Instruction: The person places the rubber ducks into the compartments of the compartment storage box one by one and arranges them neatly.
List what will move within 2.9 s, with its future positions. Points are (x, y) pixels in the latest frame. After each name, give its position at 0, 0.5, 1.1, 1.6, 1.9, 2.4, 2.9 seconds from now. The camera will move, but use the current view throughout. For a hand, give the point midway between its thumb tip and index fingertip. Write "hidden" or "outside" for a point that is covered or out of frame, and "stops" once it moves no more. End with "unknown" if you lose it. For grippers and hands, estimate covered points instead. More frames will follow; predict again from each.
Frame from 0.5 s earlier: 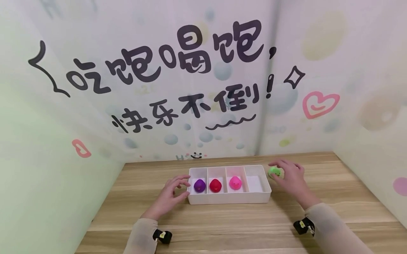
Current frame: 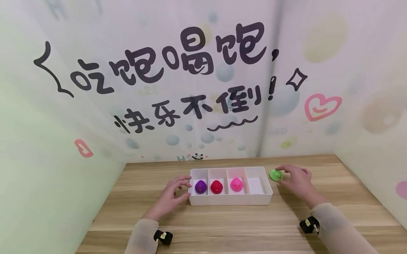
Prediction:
green rubber duck: (276, 175) (276, 175) (276, 174) (273, 169) (269, 167) (261, 172) (256, 181)
right hand: (276, 176) (277, 174) (274, 173) (271, 168) (266, 167) (259, 173) (254, 182)

